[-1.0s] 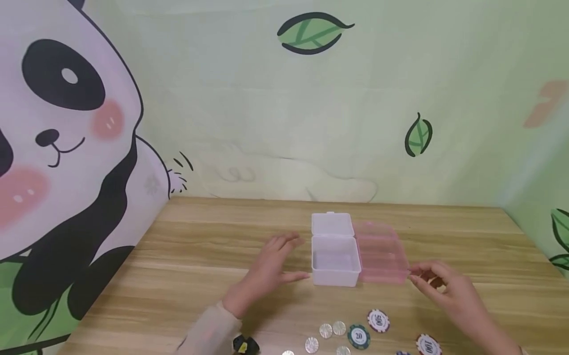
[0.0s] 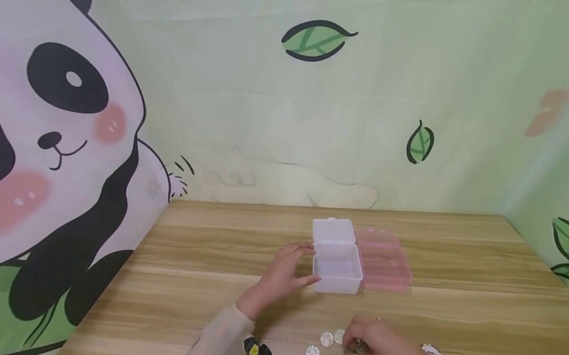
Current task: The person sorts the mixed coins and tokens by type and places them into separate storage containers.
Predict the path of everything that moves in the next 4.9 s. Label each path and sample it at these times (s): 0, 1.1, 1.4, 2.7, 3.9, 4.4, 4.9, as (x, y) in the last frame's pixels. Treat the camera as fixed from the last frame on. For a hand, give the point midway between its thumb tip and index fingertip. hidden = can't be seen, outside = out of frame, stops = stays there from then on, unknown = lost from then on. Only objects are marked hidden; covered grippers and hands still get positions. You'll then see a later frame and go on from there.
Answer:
right hand: (339, 338) (337, 347) (340, 347) (330, 258) (328, 263) (323, 254) (333, 254)

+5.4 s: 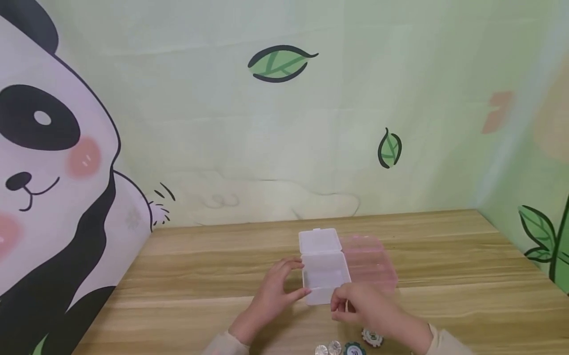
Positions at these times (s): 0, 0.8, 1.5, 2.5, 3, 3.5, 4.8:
silver coin: (335, 348) (335, 348) (334, 346) (332, 311) (325, 278) (316, 276) (320, 284)
right hand: (326, 303) (328, 337) (330, 335) (327, 298) (322, 268) (312, 266) (314, 269)

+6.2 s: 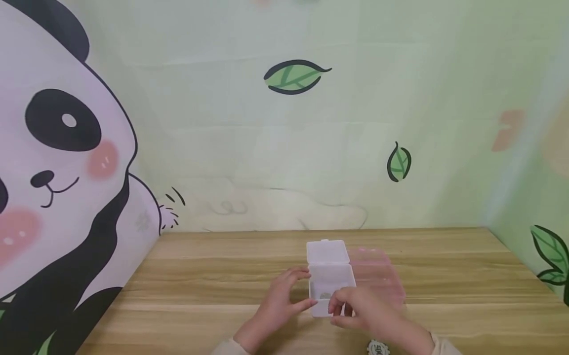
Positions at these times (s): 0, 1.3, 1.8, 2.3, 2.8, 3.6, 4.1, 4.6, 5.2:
silver coin: hidden hidden hidden hidden hidden (326, 298) (325, 285) (321, 289) (323, 293)
right hand: (324, 307) (319, 346) (320, 346) (320, 347) (319, 335) (324, 288) (322, 275) (318, 279) (319, 282)

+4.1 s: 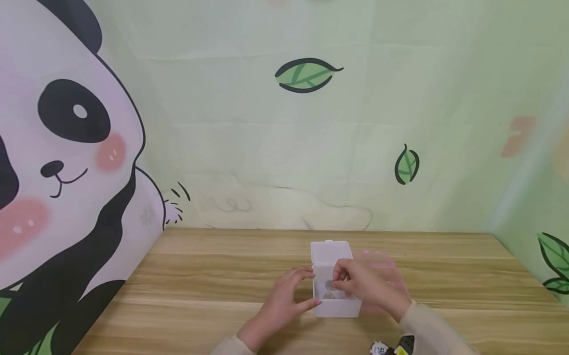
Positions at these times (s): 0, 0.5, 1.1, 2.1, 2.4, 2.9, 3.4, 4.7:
right hand: (327, 275) (323, 279) (323, 282) (324, 275) (324, 273) (323, 275) (319, 306) outside

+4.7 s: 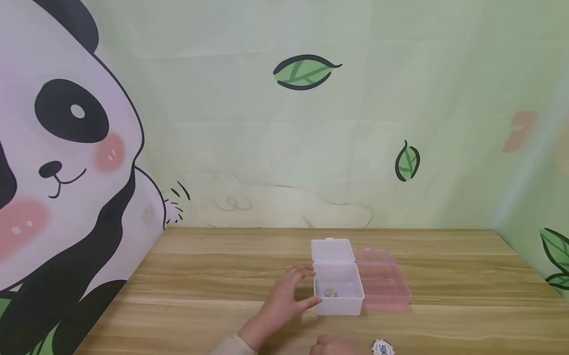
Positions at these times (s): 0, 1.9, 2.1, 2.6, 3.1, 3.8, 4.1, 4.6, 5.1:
silver coin: hidden hidden hidden (320, 352) (325, 311) (326, 283) (325, 289) (328, 292) (329, 293)
right hand: outside outside outside (313, 337) (321, 299) (323, 274) (322, 278) stops

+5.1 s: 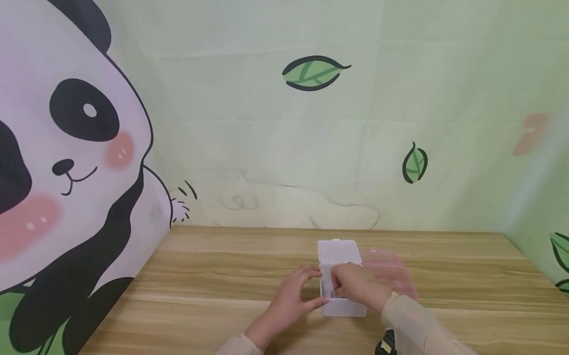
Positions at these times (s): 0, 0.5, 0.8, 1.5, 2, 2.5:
right hand: (330, 282) (330, 281) (328, 278) (322, 278) (315, 299) (308, 326)

